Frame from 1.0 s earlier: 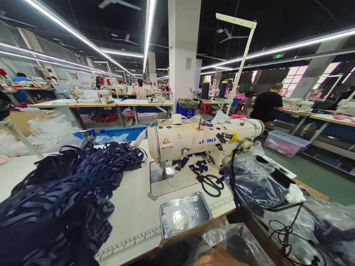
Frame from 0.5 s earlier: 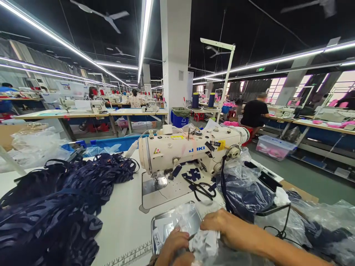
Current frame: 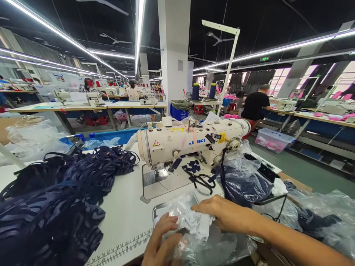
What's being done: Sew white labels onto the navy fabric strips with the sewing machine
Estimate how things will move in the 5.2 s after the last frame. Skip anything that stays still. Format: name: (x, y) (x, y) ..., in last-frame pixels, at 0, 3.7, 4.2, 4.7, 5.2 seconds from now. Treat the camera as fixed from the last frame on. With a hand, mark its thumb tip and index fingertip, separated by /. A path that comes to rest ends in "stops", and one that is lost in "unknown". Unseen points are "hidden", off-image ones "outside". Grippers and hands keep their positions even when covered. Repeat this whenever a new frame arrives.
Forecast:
bundle of navy fabric pieces: (61, 196) (61, 196) outside outside outside
bunch of white labels: (195, 222) (166, 224) stops

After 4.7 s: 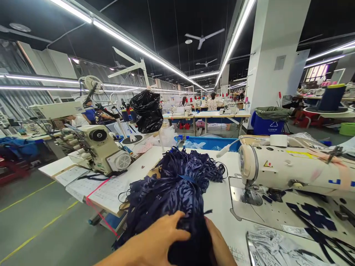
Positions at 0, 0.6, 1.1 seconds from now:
bundle of navy fabric pieces: (175, 196) (178, 207) (173, 206)
left hand: outside/(191, 239) (151, 212)/(161, 218) (165, 196)/(167, 209)
right hand: (208, 219)/(197, 218) (208, 211)/(203, 210) (191, 227)/(187, 222)

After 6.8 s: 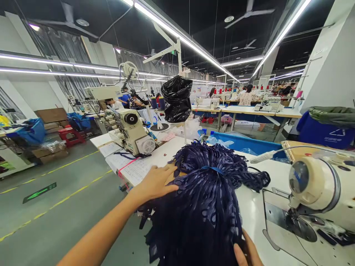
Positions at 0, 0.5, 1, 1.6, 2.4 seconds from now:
bundle of navy fabric pieces: (202, 199) (197, 192) (192, 174) (199, 164) (203, 157)
left hand: (179, 187)/(182, 170) (230, 185)/(233, 185) (229, 175)/(228, 174) (226, 172)/(227, 169) (225, 168)/(228, 168)

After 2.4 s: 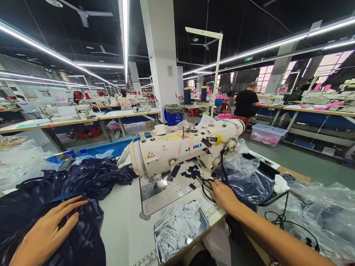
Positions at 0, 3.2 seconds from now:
bundle of navy fabric pieces: (55, 214) (37, 244)

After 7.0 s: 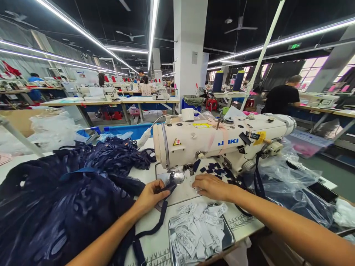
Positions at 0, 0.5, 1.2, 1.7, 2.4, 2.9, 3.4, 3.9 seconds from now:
navy fabric piece with strap: (165, 194) (166, 198) (159, 208) (160, 206) (145, 203) (173, 188) stops
single white label: (198, 191) (188, 193) (165, 199) (168, 195) (159, 195) hidden hidden hidden
small navy fabric tab: hidden hidden hidden hidden hidden (191, 171) (179, 189) (178, 189)
left hand: (172, 192)/(162, 192) (170, 198)/(163, 200) (167, 195)/(165, 204) (170, 198)/(167, 201) (160, 199)/(160, 204) (172, 192)/(171, 196) stops
right hand: (201, 193)/(195, 190) (203, 189)/(202, 192) (171, 192)/(174, 194) (170, 190)/(172, 192) (196, 183)/(192, 181) (194, 169)/(192, 170) (182, 185)/(182, 189) (181, 185)/(184, 189)

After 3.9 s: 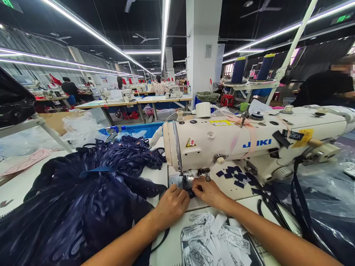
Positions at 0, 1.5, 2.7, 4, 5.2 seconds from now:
navy fabric piece with strap: (187, 192) (186, 196) (186, 191) (177, 186) (183, 184)
small navy fabric tab: (192, 193) (189, 195) (189, 190) (185, 186) (185, 184)
left hand: (187, 197)/(186, 200) (179, 205)/(185, 196) (185, 198)/(188, 188) (166, 187)/(174, 186) (178, 192)/(185, 193)
right hand: (195, 189)/(198, 193) (200, 198)/(189, 194) (207, 192)/(188, 185) (193, 195)/(187, 189) (195, 193)/(187, 192)

